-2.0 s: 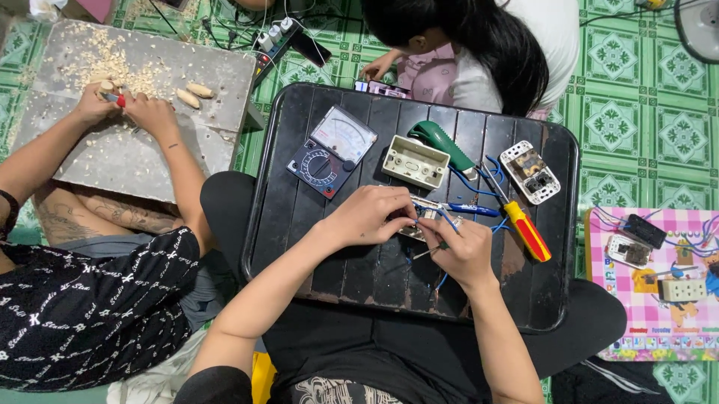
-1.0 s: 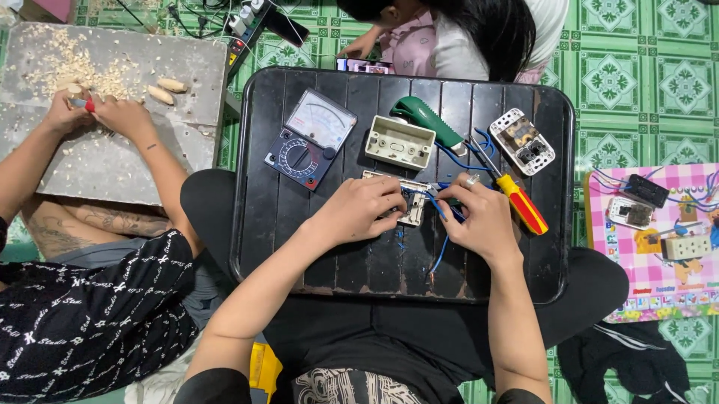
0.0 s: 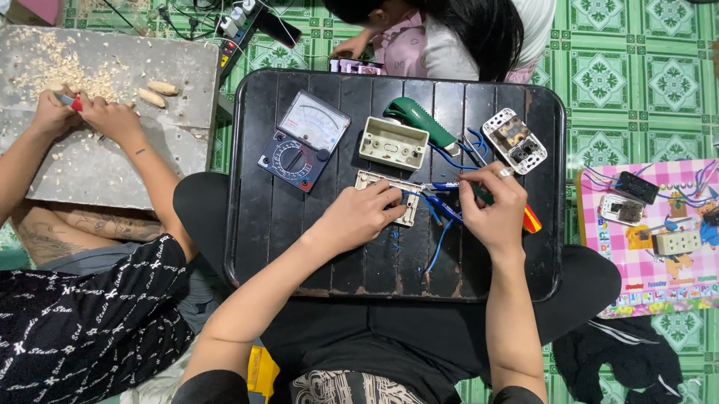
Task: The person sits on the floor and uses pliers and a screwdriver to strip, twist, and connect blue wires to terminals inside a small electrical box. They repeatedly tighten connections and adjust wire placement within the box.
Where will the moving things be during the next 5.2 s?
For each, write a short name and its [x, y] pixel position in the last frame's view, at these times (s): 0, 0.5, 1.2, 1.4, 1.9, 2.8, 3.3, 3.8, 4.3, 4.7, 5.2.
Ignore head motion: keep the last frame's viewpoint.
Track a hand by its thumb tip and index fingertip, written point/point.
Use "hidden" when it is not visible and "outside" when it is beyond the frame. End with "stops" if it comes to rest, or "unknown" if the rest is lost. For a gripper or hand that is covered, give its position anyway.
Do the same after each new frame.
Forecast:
small green-handled screwdriver: [480, 192] [487, 192] [483, 192] [485, 191] [479, 190] [501, 185] [505, 208] [509, 231] [513, 253] [507, 236] [502, 225]
short blue wire: [442, 238] [442, 238] [442, 238] [442, 238] [442, 238] [442, 238] [442, 238] [442, 238] [442, 238] [442, 238] [480, 241]
left hand: [394, 207]/[397, 210] [389, 210]/[397, 207] [384, 206]/[381, 207] [385, 196]/[383, 197] [373, 167]/[395, 121] [381, 174]/[382, 144] [374, 157]/[379, 151] [396, 143]/[395, 138] [423, 261]/[414, 258] [424, 262]/[424, 241] [419, 247]/[425, 247]
right hand: [464, 182]/[460, 182] [474, 178]/[471, 172] [468, 178]/[466, 174] [471, 176]/[467, 173] [463, 180]/[461, 176] [497, 176]/[488, 181] [397, 373]/[389, 389] unknown

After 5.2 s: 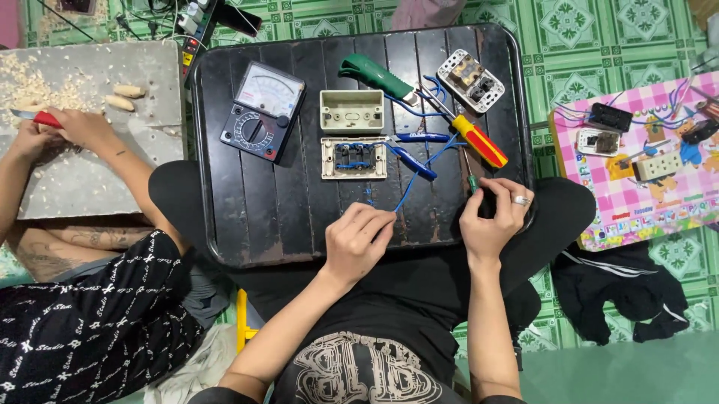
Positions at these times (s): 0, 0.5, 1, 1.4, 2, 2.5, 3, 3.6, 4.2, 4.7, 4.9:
small green-handled screwdriver: [472, 180] [470, 180] [459, 189] stops
short blue wire: [411, 182] [365, 223] [378, 215] [377, 209] [356, 207] [378, 218] [482, 219] [476, 167] [419, 122] [396, 168] [394, 202]
long blue wire: [416, 112] [416, 112] [416, 112] [416, 112] [416, 112] [416, 112] [417, 126] [412, 89] [377, 133] [390, 133] [387, 135]
beige socket plate with blue wiring: [354, 157] [354, 157] [354, 157] [354, 157] [354, 157] [354, 157] [354, 157] [354, 157] [354, 157] [345, 169] [346, 170]
left hand: [391, 214]/[396, 213] [341, 226]/[344, 229] [324, 199]/[330, 198] [332, 202]/[333, 199] [348, 196]/[349, 198] [370, 204]/[373, 213] [392, 116]/[391, 122] [396, 87]/[394, 89] [366, 144]/[367, 141] [357, 176]/[350, 169] [358, 175]/[354, 175]
right hand: [484, 188]/[480, 181] [485, 190]/[481, 184] [395, 235]/[420, 201] [399, 212]/[398, 209] [365, 209]/[363, 199] [383, 208]/[379, 209] [499, 199]/[499, 193] [455, 149]/[452, 146] [407, 135]/[413, 130] [391, 167]/[389, 172] [396, 174]/[392, 174]

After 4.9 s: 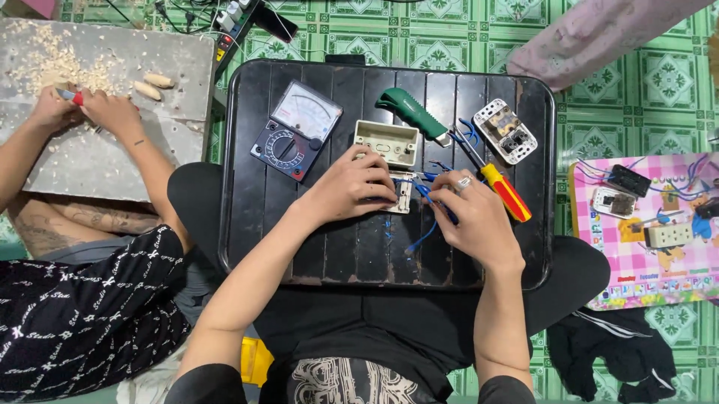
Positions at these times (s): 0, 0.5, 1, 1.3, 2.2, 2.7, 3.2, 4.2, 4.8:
short blue wire: [428, 230] [434, 223] [447, 190] [427, 170] [415, 189] [411, 195] [408, 198] [416, 196] [416, 191]
long blue wire: [440, 168] [476, 180] stops
left hand: [396, 199]/[394, 198] [393, 198]/[391, 198] [392, 199]/[391, 198] [394, 196]/[394, 195] [385, 192]/[386, 193] [382, 195]/[384, 195] stops
right hand: [434, 203]/[431, 203] [424, 228]/[420, 222] [450, 208]/[448, 200] [442, 198]/[440, 190] [395, 196]/[392, 191] [396, 200]/[394, 200] [395, 202]/[393, 200] [395, 201]/[396, 203] [398, 198]/[391, 196]

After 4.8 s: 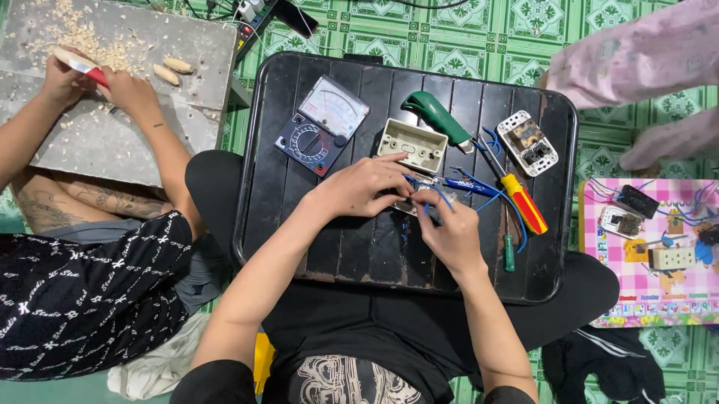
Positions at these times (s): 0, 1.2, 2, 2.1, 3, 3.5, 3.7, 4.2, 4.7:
short blue wire: [440, 195] [450, 197] [446, 198] [445, 200] [441, 200] [426, 207] [432, 203] [415, 220] [426, 226]
right hand: [421, 200]/[416, 197] [420, 202]/[429, 197] [418, 200]/[413, 198] [418, 201]/[412, 199] [415, 200]/[416, 200] [410, 199]/[412, 199] [411, 195]/[414, 191] [421, 197]/[413, 194] [453, 212]/[464, 197]

